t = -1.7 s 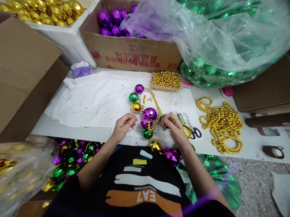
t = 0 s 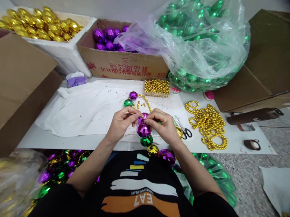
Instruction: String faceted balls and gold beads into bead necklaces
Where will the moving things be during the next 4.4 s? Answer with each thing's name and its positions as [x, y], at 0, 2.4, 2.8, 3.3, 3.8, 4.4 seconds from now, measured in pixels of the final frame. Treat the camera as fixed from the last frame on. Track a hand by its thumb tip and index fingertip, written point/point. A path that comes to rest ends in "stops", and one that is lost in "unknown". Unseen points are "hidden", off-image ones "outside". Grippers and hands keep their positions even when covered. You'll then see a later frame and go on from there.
purple, green and gold faceted ball necklace: [144, 130] hidden [134, 121] [132, 121] stops
black-handled scissors: [184, 130] [185, 127] [201, 136] [179, 153] [176, 152] [175, 153]
right hand: [144, 119]/[145, 123] [187, 133]/[185, 129] [197, 140]/[196, 132] [182, 163]/[174, 155] [177, 160]/[169, 153] [175, 160]/[169, 153]

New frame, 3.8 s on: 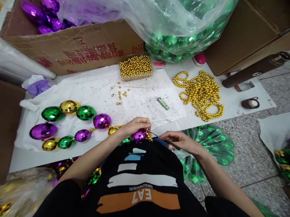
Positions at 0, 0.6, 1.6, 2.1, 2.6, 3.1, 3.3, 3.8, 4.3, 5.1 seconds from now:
purple, green and gold faceted ball necklace: [101, 121] [102, 122] [101, 122] [99, 123] [100, 122] [95, 125] stops
black-handled scissors: [163, 139] [163, 141] [173, 102] [168, 94] [171, 101] stops
green lighter: [163, 104] [163, 104] [163, 104] [161, 101] [164, 111] [155, 120] [153, 125] [148, 130] [146, 130] [144, 131]
left hand: [153, 124]/[150, 129] [155, 124]/[150, 128] [150, 115]/[147, 120] [165, 128]/[166, 132] [145, 127]/[141, 117] [134, 139]/[136, 123] stops
right hand: [166, 147]/[159, 140] [164, 147]/[159, 139] [173, 105]/[173, 103] [163, 103]/[163, 99] [160, 114]/[163, 113] [155, 116]/[156, 125] [152, 119]/[155, 129] [147, 126]/[150, 129] [146, 127]/[149, 129] [143, 126]/[147, 130]

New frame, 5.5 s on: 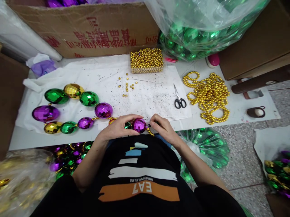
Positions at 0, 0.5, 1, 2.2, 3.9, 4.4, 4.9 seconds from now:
purple, green and gold faceted ball necklace: [103, 110] [103, 110] [99, 110] [64, 120] [6, 182] hidden hidden
green lighter: [150, 125] [168, 104] [170, 101] stops
left hand: [139, 133]/[143, 118] [138, 132]/[142, 117] [132, 131]/[135, 112] [69, 135]/[84, 111] unknown
right hand: [150, 121]/[153, 126] [166, 104]/[165, 104] [146, 127]/[144, 123] [121, 132]/[123, 132] unknown

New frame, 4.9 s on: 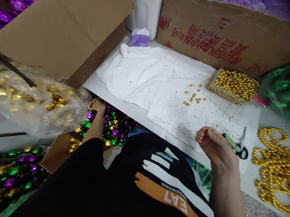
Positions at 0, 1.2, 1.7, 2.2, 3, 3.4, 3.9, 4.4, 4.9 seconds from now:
long strand of small gold beads: [273, 169] [273, 169] [271, 157] outside outside outside outside outside outside
right hand: [208, 130]/[203, 129] [265, 163]/[256, 162] outside unknown

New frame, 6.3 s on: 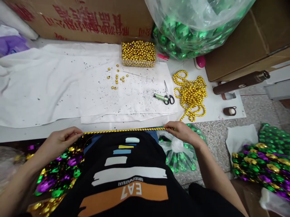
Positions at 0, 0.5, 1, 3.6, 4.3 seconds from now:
long strand of small gold beads: [192, 96] [189, 96] [189, 96] [190, 96] [170, 107]

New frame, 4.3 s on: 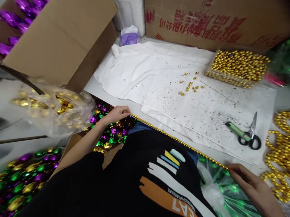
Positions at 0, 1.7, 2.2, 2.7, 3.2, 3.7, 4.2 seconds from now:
long strand of small gold beads: [277, 157] outside outside outside outside outside outside
right hand: [226, 168]/[225, 168] [225, 164]/[222, 161] [226, 163]/[223, 162] [247, 173]/[245, 175] [236, 162]/[231, 162] outside outside

